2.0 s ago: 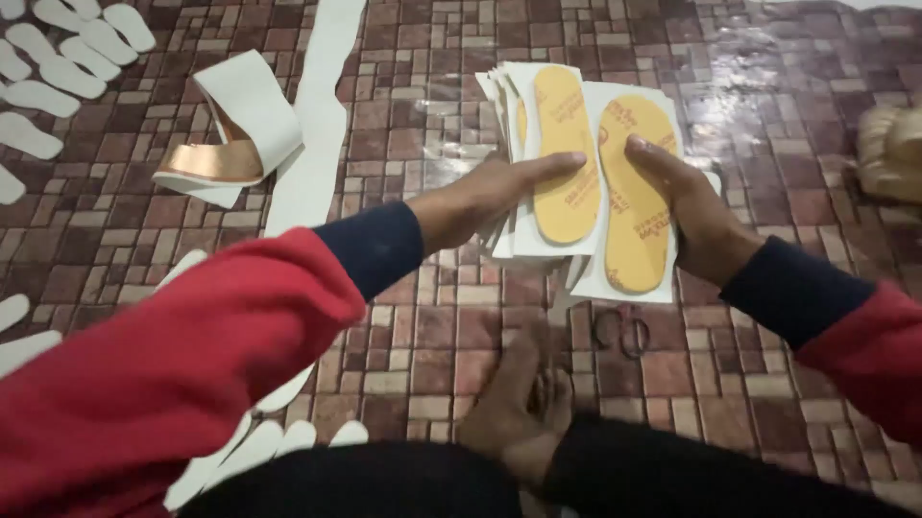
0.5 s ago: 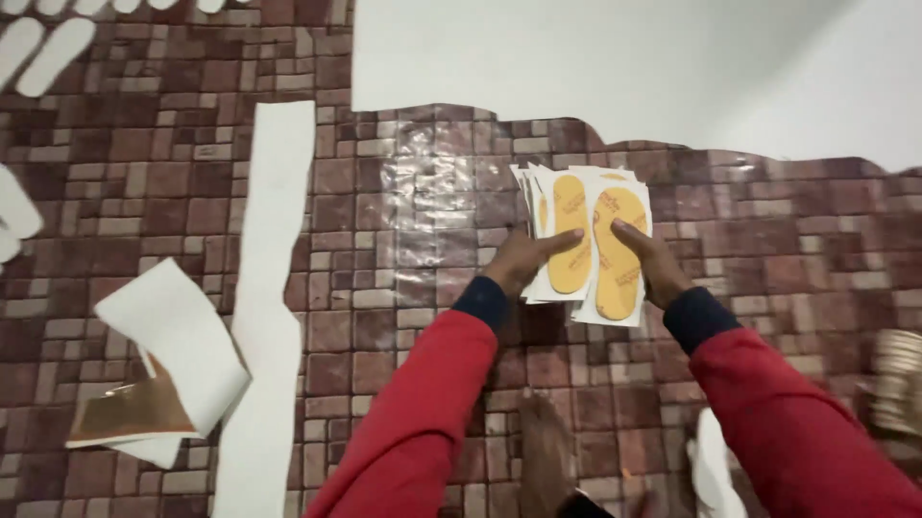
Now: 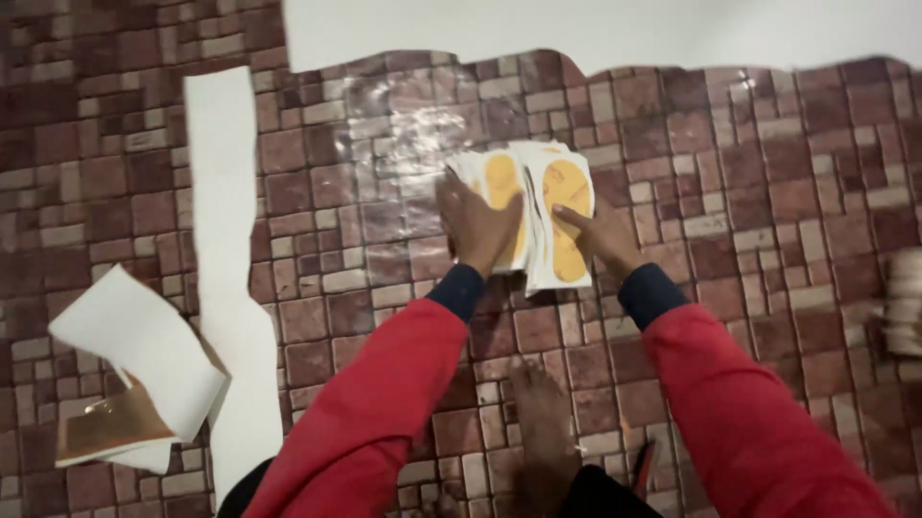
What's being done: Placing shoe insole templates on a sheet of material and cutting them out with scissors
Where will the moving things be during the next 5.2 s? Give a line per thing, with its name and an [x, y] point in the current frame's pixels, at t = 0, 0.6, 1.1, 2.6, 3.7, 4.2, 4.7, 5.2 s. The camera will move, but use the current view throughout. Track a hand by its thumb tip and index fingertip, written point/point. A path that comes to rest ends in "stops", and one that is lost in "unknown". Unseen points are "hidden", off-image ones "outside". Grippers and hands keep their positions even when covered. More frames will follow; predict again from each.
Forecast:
yellow and white insole template: [719, 397] [727, 372] [721, 380] [677, 221] [449, 72] [377, 87] [386, 120] [386, 120]
left hand: [527, 194]/[449, 170] [684, 366]/[684, 343] [702, 386]/[702, 353] [692, 235]/[648, 208] [454, 79]/[438, 75] [382, 104]/[348, 96] [502, 137]/[500, 127] [699, 336]/[695, 326]
right hand: [546, 213]/[557, 203] [690, 372]/[746, 348] [693, 396]/[726, 374] [655, 249]/[677, 217] [453, 104]/[456, 55] [397, 137]/[389, 91] [503, 161]/[501, 113] [675, 352]/[707, 325]

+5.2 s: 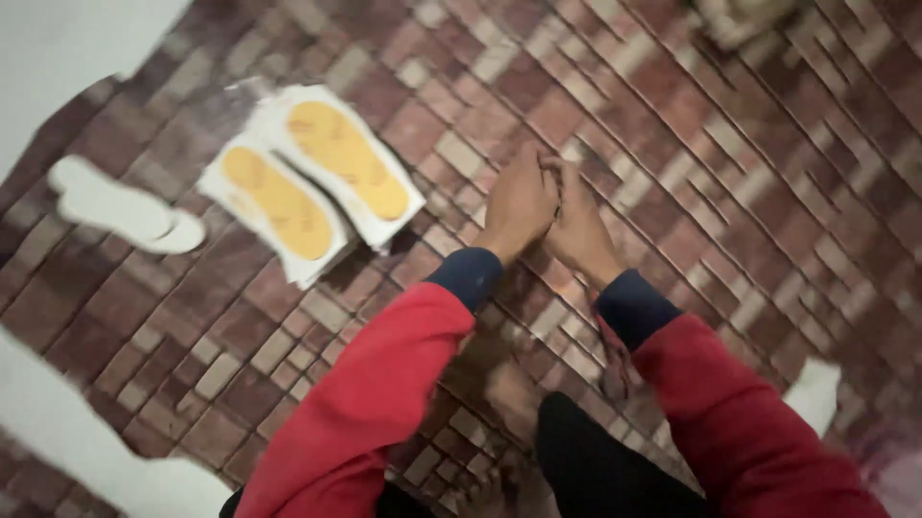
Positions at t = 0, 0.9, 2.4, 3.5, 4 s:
yellow and white insole template: [112, 199] [112, 199] [75, 192] [27, 191] [27, 191]
red-bladed scissors: [614, 360] [617, 318] outside outside outside
left hand: [546, 173]/[540, 166] [572, 253]/[580, 234] [106, 181]/[72, 206] outside outside
right hand: [532, 207]/[540, 161] [571, 275]/[591, 242] [54, 108]/[85, 100] outside outside

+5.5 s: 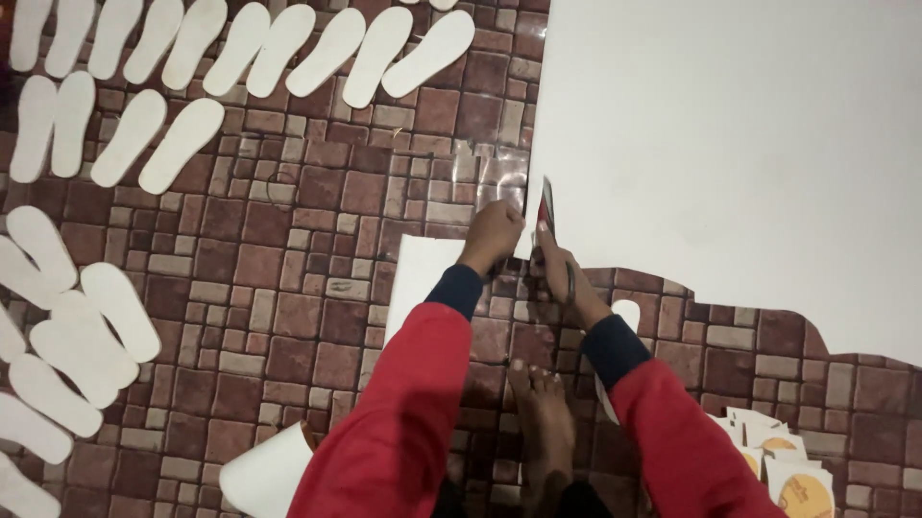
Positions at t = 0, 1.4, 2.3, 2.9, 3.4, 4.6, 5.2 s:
red-bladed scissors: [547, 223] [557, 149] [560, 92] [559, 64] [570, 21] outside [580, 74]
thin white strip of material: hidden [526, 225] [525, 210] [524, 194] [536, 181] [541, 123] [532, 153]
left hand: [519, 219]/[521, 221] [530, 163]/[536, 161] [533, 126]/[536, 129] [530, 131]/[531, 134] [531, 136]/[531, 136] [531, 134]/[509, 130] [530, 139]/[528, 148]
right hand: [530, 223]/[522, 270] [549, 151]/[543, 191] [553, 94]/[545, 139] [553, 70]/[546, 120] [557, 23]/[551, 80] outside/[595, 17] [563, 101]/[578, 104]

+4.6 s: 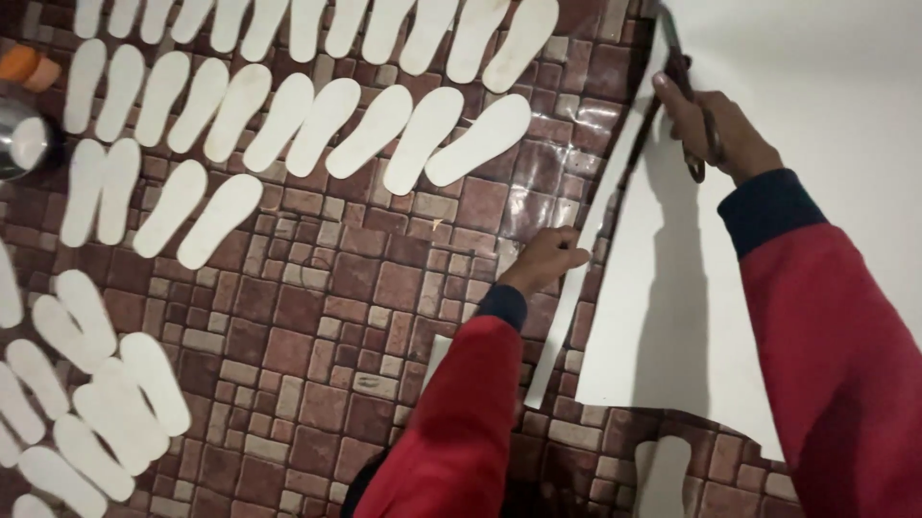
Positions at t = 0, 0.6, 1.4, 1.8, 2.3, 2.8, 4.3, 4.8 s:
yellow and white insole template: [664, 478] [664, 478] [664, 478] [659, 511] outside outside stops
yellow and white insole template: hidden hidden hidden hidden outside outside [657, 437] [594, 402]
red-bladed scissors: [678, 75] [647, 201] [539, 480] [501, 410] stops
thin white strip of material: [594, 223] [580, 239] [370, 320] stops
left hand: [583, 256]/[559, 252] [579, 243]/[576, 250] [579, 416]/[588, 391] [576, 410]/[589, 386] [589, 412]/[597, 400] [593, 398]/[593, 404] [595, 403]/[609, 398] [565, 398]/[554, 399]
right hand: [657, 79]/[670, 130] [623, 220]/[639, 216] [532, 435]/[538, 412] [620, 485]/[672, 442] [685, 491]/[719, 454] [623, 517]/[653, 491] [762, 460]/[721, 423] outside/[641, 481]

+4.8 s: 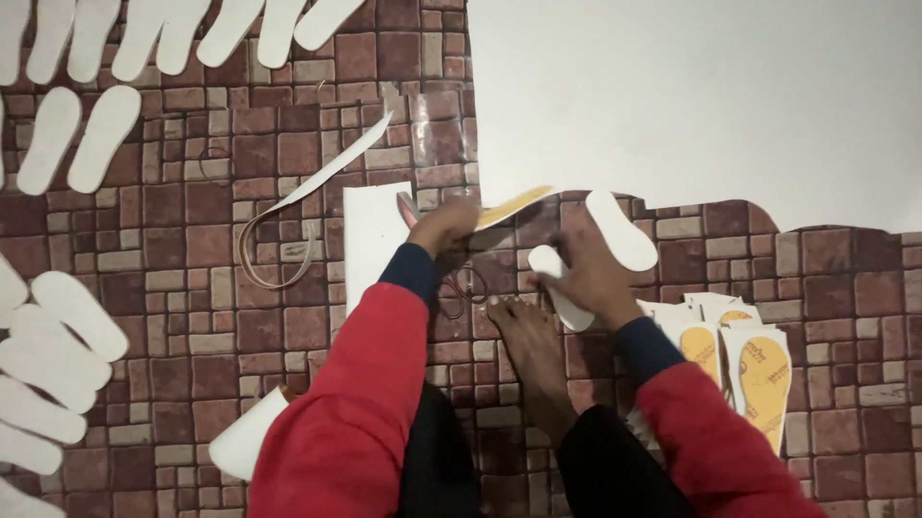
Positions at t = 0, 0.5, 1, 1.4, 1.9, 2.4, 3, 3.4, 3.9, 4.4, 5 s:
yellow and white insole template: [507, 210] [497, 285] [497, 285] [497, 285] [497, 285] [497, 285] [497, 285] [487, 265] [551, 162] [525, 127] [532, 129]
yellow and white insole template: [562, 288] [561, 197] [539, 164] stops
left hand: [484, 221]/[478, 230] [514, 194]/[496, 212] [507, 184]/[487, 172] [503, 188]/[491, 185] [495, 187]/[489, 176] [494, 188]/[490, 176] [486, 172]/[482, 167] [494, 164]/[490, 170] [558, 169]/[541, 169] [503, 141]/[481, 129] [478, 140]/[485, 134]
right hand: [533, 275]/[551, 243] [590, 189]/[602, 158] [576, 189]/[579, 156] [573, 193]/[573, 164] [577, 188]/[569, 167] [574, 187]/[571, 166] [533, 234]/[520, 212] [490, 278]/[487, 256] [524, 162]/[540, 157] [558, 138]/[561, 111] [570, 148]/[567, 124]

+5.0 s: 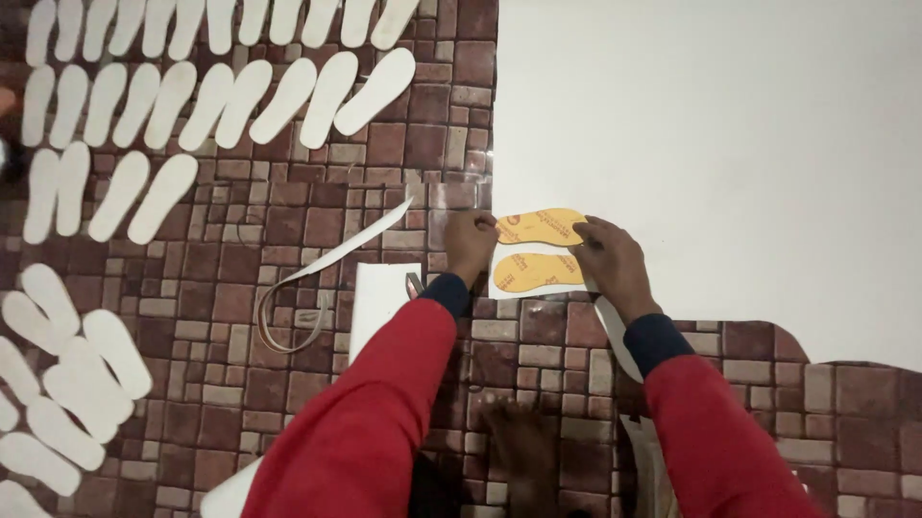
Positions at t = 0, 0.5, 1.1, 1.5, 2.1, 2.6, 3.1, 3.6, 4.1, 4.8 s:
yellow and white insole template: [619, 340] [619, 340] [619, 340] [619, 340] [625, 336] [589, 236] [544, 204] [474, 238] [466, 245] [455, 254]
red-bladed scissors: [416, 291] [416, 291] [416, 291] [416, 291] [416, 291] [416, 291] [416, 291] [416, 291] [442, 357] [579, 351]
left hand: [489, 228]/[497, 222] [493, 233]/[496, 226] [495, 231]/[497, 227] [498, 232]/[498, 227] [479, 206]/[481, 209] [572, 242]/[576, 255] [512, 201]/[501, 175] [468, 184]/[473, 183] [467, 209]/[473, 199] [551, 248]/[554, 245]
right hand: [575, 250]/[576, 226] [576, 250]/[574, 234] [575, 251]/[574, 236] [574, 252]/[574, 235] [587, 319]/[624, 289] [614, 219]/[620, 192] [583, 225]/[595, 194] [516, 303]/[516, 278] [445, 393]/[444, 344] [558, 372]/[559, 382]

